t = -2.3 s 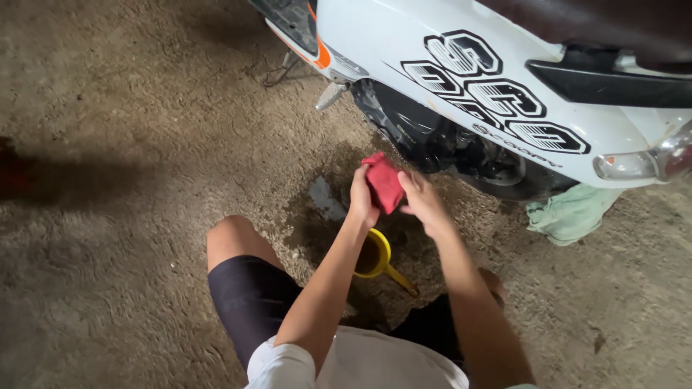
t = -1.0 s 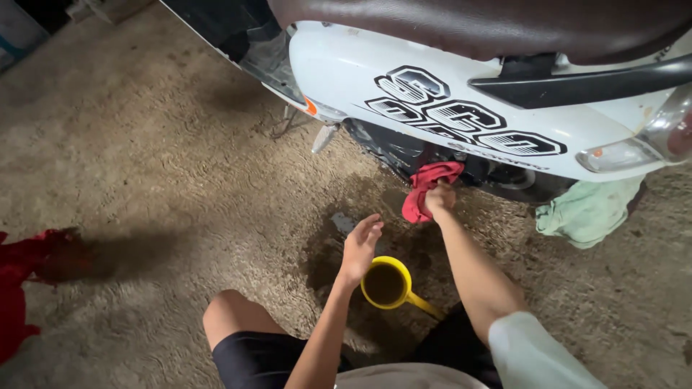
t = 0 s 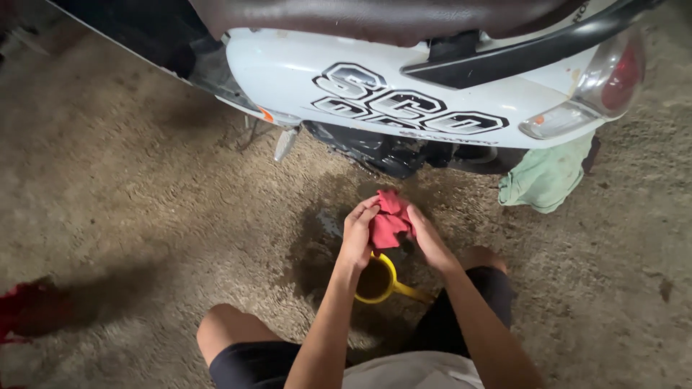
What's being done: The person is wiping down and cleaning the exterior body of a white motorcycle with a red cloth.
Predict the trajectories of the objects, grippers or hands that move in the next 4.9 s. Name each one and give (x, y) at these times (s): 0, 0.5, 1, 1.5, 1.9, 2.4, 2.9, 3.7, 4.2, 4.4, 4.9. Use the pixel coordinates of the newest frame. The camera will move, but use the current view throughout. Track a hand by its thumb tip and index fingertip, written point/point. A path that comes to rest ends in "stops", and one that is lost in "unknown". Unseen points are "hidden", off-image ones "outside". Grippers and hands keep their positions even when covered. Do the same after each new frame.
small red cleaning cloth: (389, 219) (388, 219) (396, 170) (421, 185) (401, 175) (408, 172) (416, 176) (413, 177) (424, 173) (400, 169) (412, 187)
left hand: (376, 208)/(382, 198) (369, 208)/(365, 197) (354, 213)/(350, 206) (361, 211)/(361, 203) (362, 217)/(363, 209) (380, 211)/(381, 204) (363, 226)/(364, 219) (362, 227)/(363, 220) (370, 228)/(371, 221) (379, 229)/(380, 222) (362, 242)/(364, 236)
right hand: (411, 208)/(399, 203) (395, 218)/(388, 214) (391, 166)/(396, 176) (431, 176)/(428, 170) (399, 169)/(402, 166) (396, 176)/(420, 169) (423, 166)/(424, 166) (417, 170)/(416, 170) (419, 167)/(427, 165) (398, 168)/(407, 163) (422, 177)/(423, 176)

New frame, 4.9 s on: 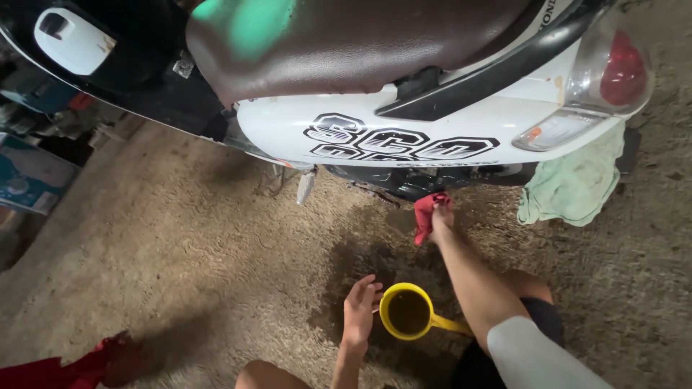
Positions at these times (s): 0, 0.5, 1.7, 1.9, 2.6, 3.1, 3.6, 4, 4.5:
small red cleaning cloth: (428, 213) (424, 188) (404, 193) (406, 186) (407, 189) (409, 192) (391, 192) (387, 197) (377, 186)
left hand: (369, 284)/(373, 276) (371, 280)/(374, 271) (367, 276)/(370, 265) (366, 273)/(370, 263) (364, 274)/(368, 264) (360, 276)/(364, 265) (371, 271)/(375, 262) stops
right hand: (437, 201)/(438, 199) (415, 191)/(424, 183) (408, 196)/(418, 176) (407, 186)/(412, 163) (407, 189)/(420, 166) (408, 194)/(412, 174) (395, 183)/(401, 156) (394, 187)/(404, 156) (390, 172)/(387, 163)

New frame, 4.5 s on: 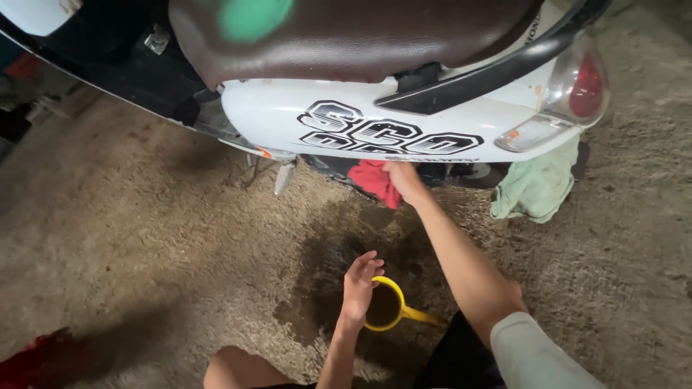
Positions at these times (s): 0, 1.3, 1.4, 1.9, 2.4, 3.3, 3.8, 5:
small red cleaning cloth: (374, 180) (390, 191) (378, 181) (391, 192) (383, 182) (371, 182) (334, 182) (436, 177)
right hand: (388, 167)/(385, 158) (395, 182)/(403, 161) (387, 169)/(392, 151) (397, 189)/(409, 174) (396, 163)/(395, 158) (376, 178)/(393, 161) (358, 167)/(345, 162) (458, 163)/(447, 150)

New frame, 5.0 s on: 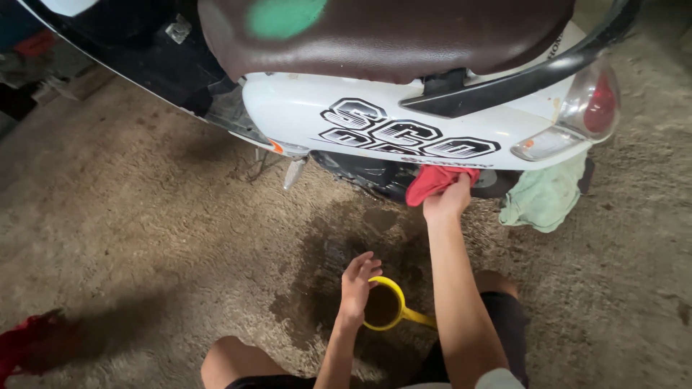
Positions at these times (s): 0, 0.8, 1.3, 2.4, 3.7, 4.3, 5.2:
small red cleaning cloth: (436, 182) (487, 188) (466, 181) (367, 237) (294, 234) (324, 235) (344, 240)
left hand: (368, 261)/(371, 253) (372, 262)/(376, 254) (378, 264)/(383, 256) (350, 230)/(360, 219) (302, 234)/(296, 234) (330, 233)/(304, 220) (326, 233)/(347, 222)
right hand: (458, 169)/(449, 156) (505, 189)/(498, 174) (463, 181)/(501, 171) (367, 232)/(363, 214) (289, 234)/(288, 235) (328, 211)/(330, 216) (346, 210)/(349, 201)

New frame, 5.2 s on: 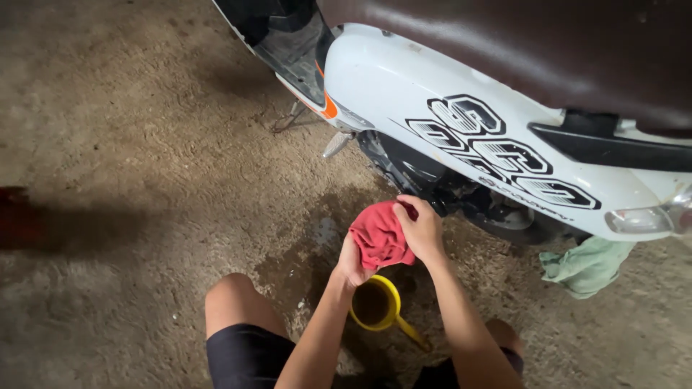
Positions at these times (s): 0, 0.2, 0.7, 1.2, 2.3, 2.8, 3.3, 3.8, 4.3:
small red cleaning cloth: (382, 233) (375, 219) (384, 181) (386, 181) (382, 164) (398, 180) (387, 160) (405, 193) (386, 190)
left hand: (364, 219)/(389, 216) (359, 204)/(385, 200) (365, 171)/(383, 166) (369, 168)/(386, 164) (372, 159)/(374, 159) (390, 172)/(397, 173) (376, 146)/(382, 149) (395, 179)/(399, 188) (373, 171)/(376, 176)
right hand: (397, 205)/(401, 196) (394, 204)/(397, 191) (412, 164)/(414, 151) (403, 178)/(411, 155) (397, 187)/(412, 149) (395, 176)/(412, 144) (397, 175)/(413, 148) (400, 178)/(411, 157) (379, 223)/(383, 228)

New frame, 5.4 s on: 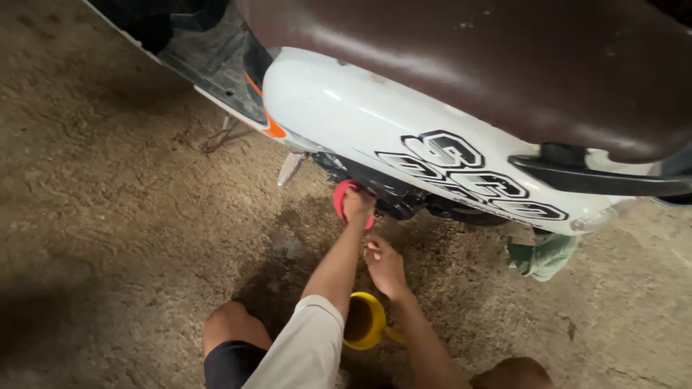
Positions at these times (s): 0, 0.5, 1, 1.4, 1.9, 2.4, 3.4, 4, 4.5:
small red cleaning cloth: (348, 201) (339, 197) (373, 230) (309, 169) (314, 170) (328, 174) (299, 168) (307, 171) (317, 191)
left hand: (366, 190)/(350, 190) (344, 179)/(343, 182) (374, 217)/(381, 217) (340, 167)/(334, 162) (338, 177)/(327, 166) (361, 173)/(345, 170) (329, 170)/(319, 160) (329, 171)/(325, 162) (322, 177)/(328, 179)
right hand: (367, 248)/(371, 234) (359, 250)/(367, 234) (368, 240)/(372, 223) (366, 227)/(370, 209) (350, 213)/(357, 185) (353, 212)/(361, 184) (351, 216)/(361, 183) (340, 222)/(349, 191) (329, 231)/(336, 201)

